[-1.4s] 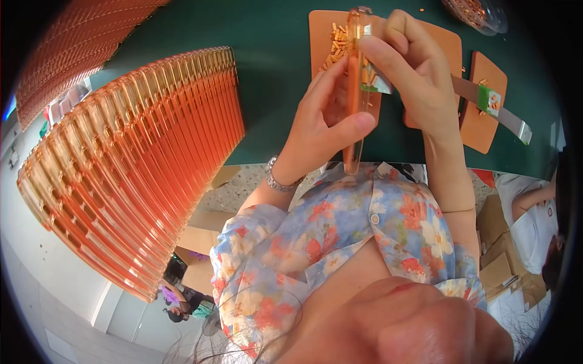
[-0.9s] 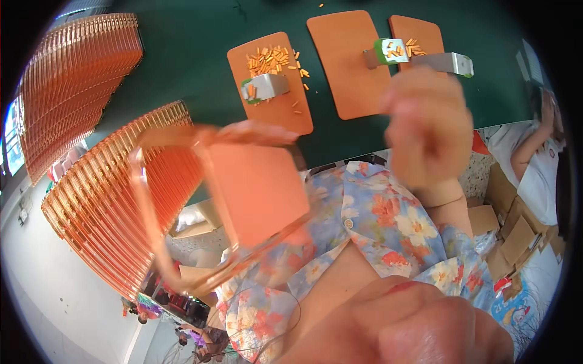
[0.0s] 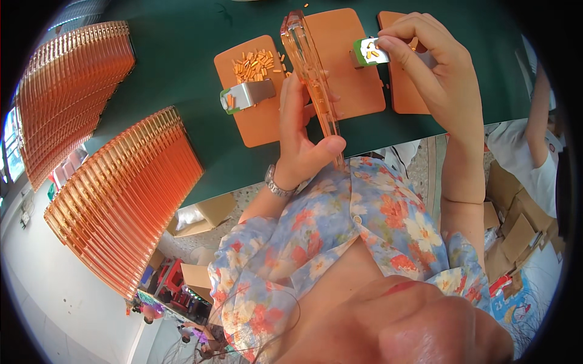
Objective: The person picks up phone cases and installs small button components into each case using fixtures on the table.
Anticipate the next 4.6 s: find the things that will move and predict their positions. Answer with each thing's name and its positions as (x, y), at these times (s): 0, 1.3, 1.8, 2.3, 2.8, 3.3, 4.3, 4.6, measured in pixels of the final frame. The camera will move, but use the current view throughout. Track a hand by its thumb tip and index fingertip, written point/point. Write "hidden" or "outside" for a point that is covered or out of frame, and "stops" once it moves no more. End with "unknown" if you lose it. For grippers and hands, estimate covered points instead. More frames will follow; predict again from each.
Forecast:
orange phone case with clear rim: (312, 82) (355, 91) (357, 85) (442, 123) (448, 101) (299, 143) (314, 133) (320, 131)
left hand: (343, 141)/(316, 71) (374, 127)/(335, 70) (372, 110)/(336, 66) (318, 161)/(411, 56) (278, 122)/(438, 80) (324, 248)/(305, 77) (343, 229)/(319, 81) (346, 222)/(328, 89)
right hand: (386, 46)/(386, 40) (345, 29)/(377, 35) (345, 26)/(374, 24) unknown

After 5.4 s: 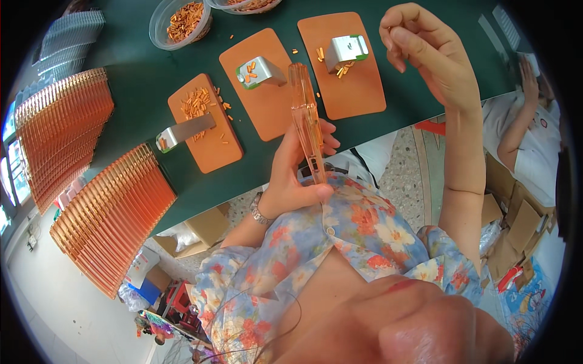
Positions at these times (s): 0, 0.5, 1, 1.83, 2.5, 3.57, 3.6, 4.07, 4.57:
orange phone case with clear rim: (308, 123) (327, 124) (356, 132) (363, 87) (332, 47) (70, 200) (71, 199) (78, 207) (78, 207)
stack of orange phone cases: (117, 214) (117, 214) (117, 214) (117, 214) (117, 214) (117, 214) (117, 214) (107, 182) (98, 155)
small orange button piece: (393, 42) (363, 43) (363, 45) (355, 54) hidden hidden hidden hidden hidden
left hand: (330, 191)/(309, 103) (337, 188)/(319, 108) (352, 181)/(349, 119) (388, 123)/(371, 89) (330, 129)/(274, 51) (90, 213)/(86, 224) (91, 213)/(87, 225) (168, 171)/(144, 185) (163, 137)/(136, 155)
right hand: (407, 33)/(391, 31) (362, 35)/(349, 32) (364, 44)/(349, 38) (330, 20)/(319, 18) outside (339, 4)/outside (337, 6)/(328, 1) (334, 10)/(326, 5) (335, 11)/(330, 6)

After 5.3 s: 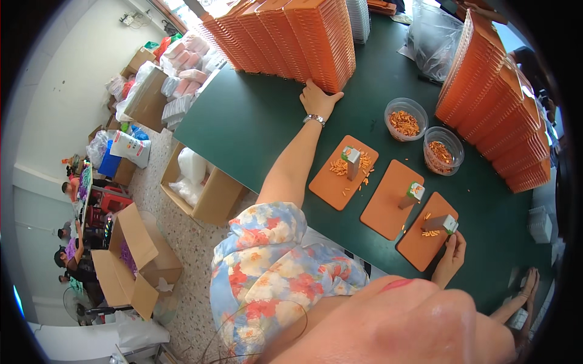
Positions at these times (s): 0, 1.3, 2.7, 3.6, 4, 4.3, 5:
stack of orange phone cases: (325, 44) (356, 35) stops
stack of orange phone cases: (466, 77) (467, 76) (453, 59) (440, 49) (421, 47) (407, 48) (435, 54)
left hand: (341, 96)/(309, 81) (431, 130)/(441, 93) (439, 120)/(429, 79) (419, 105)/(407, 66) (402, 114)/(391, 76) (392, 116)/(377, 78) (301, 101)/(305, 99)
right hand: (453, 238)/(453, 231) (412, 133)/(390, 109) (425, 115)/(379, 93) (430, 107)/(354, 118) (415, 117)/(332, 198) (352, 150)/(239, 257) (401, 236)/(309, 264)

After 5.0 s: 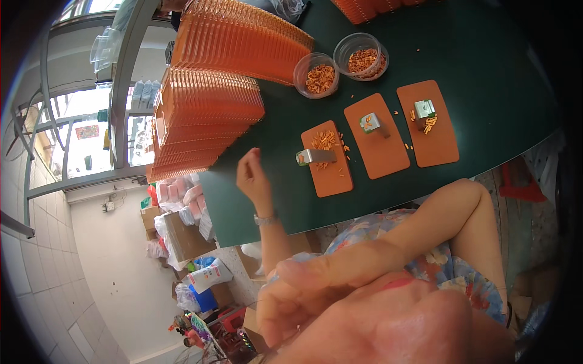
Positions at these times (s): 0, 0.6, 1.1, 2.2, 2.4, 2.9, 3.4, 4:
orange phone case with clear rim: hidden (191, 31) hidden (322, 97) (325, 99) (310, 159) (286, 247) (336, 242)
left hand: (253, 156)/(254, 150) (211, 31)/(198, 43) (189, 24)/(169, 35) (321, 115)/(313, 104) (328, 123)/(330, 110) (312, 112)/(312, 108) (246, 247)/(253, 239) (308, 194)/(323, 197)
right hand: (327, 235)/(285, 297) (398, 58)/(384, 134) unknown

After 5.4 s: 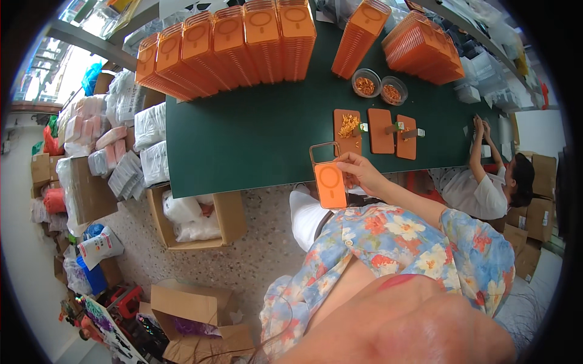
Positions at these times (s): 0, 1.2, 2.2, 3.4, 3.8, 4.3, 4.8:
orange phone case with clear rim: (329, 177) (333, 171) (348, 179) (318, 159) (320, 160) (326, 164) (336, 164)
left hand: (272, 236)/(279, 237) (265, 218)/(271, 220) (239, 224)/(245, 224) (333, 167)/(321, 152) (338, 174)/(320, 153) (342, 176)/(318, 159) (351, 178)/(328, 159)
right hand: (338, 164)/(335, 165) (345, 159)/(342, 161) (353, 165)/(350, 161) (345, 139)/(340, 131) (347, 140)/(343, 134) (342, 133)/(344, 133) (344, 134)/(346, 132)

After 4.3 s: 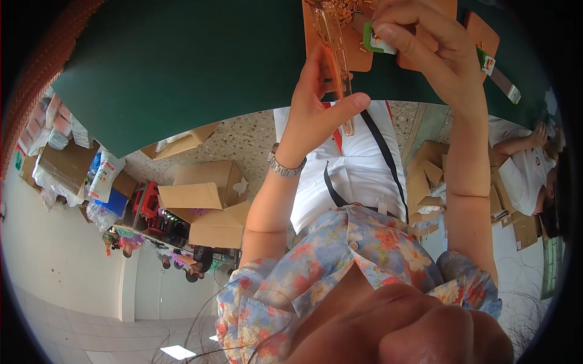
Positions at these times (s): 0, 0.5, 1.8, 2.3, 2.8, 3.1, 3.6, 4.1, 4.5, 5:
orange phone case with clear rim: (337, 64) (357, 69) (319, 64) (321, 61) (346, 70) (362, 69) (321, 59) (330, 63) (328, 68) (348, 71)
left hand: (368, 103)/(322, 45) (385, 112)/(340, 48) (358, 103)/(325, 45) (350, 93)/(323, 47) (372, 112)/(331, 50) (386, 113)/(343, 47) (353, 95)/(321, 43) (358, 118)/(334, 42) (357, 107)/(326, 41) (371, 117)/(334, 47)
right hand: (384, 32)/(388, 33) (390, 37)/(394, 31) outside outside (386, 50)/(397, 45) (392, 46)/(399, 42) (385, 4)/outside outside (396, 33)/(396, 31) (391, 50)/(397, 49)

